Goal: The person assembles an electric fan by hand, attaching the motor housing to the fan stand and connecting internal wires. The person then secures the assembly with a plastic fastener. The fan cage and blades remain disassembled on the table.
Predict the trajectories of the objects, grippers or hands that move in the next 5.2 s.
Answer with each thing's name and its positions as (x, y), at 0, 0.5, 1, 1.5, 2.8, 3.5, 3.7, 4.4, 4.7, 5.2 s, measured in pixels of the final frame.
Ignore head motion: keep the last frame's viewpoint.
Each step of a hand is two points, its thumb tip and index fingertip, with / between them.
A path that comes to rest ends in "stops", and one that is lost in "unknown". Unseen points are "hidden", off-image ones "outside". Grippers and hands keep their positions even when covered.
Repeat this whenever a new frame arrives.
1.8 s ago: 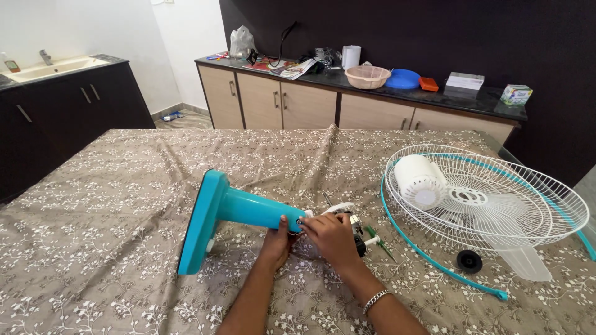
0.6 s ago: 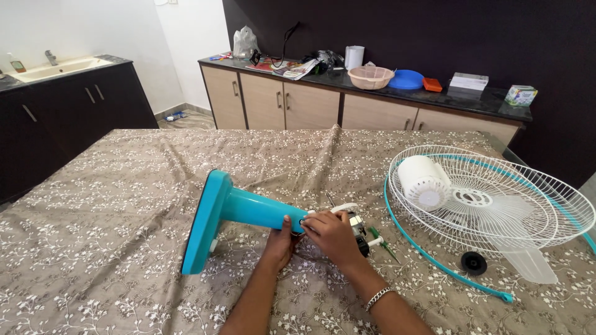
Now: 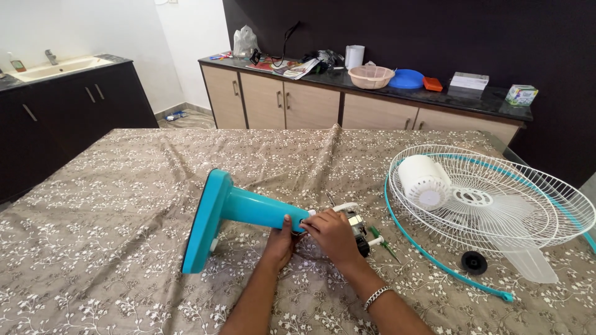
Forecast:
right hand: (302, 228)/(308, 224) (300, 230)/(313, 220) (302, 227)/(314, 216) (305, 227)/(310, 211) stops

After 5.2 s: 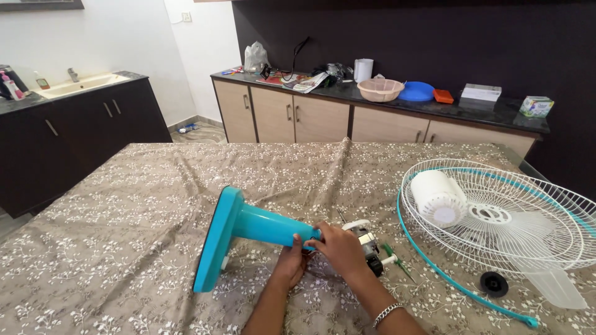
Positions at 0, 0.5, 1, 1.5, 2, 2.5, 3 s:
teal fan stand with motor: (259, 226) (257, 226) (256, 229) (259, 222) (265, 222) (265, 221) (271, 220)
left hand: (293, 234)/(304, 231) (291, 235)/(303, 232) (290, 236)/(302, 231) (292, 231)/(301, 229) (301, 226)/(308, 228) (299, 222)/(311, 231) (283, 228)/(300, 223)
right hand: (306, 242)/(318, 228) (311, 242)/(314, 228) (314, 244)/(313, 230) (309, 239)/(317, 227) (311, 237)/(318, 225) (333, 239)/(338, 220) (335, 238)/(348, 226)

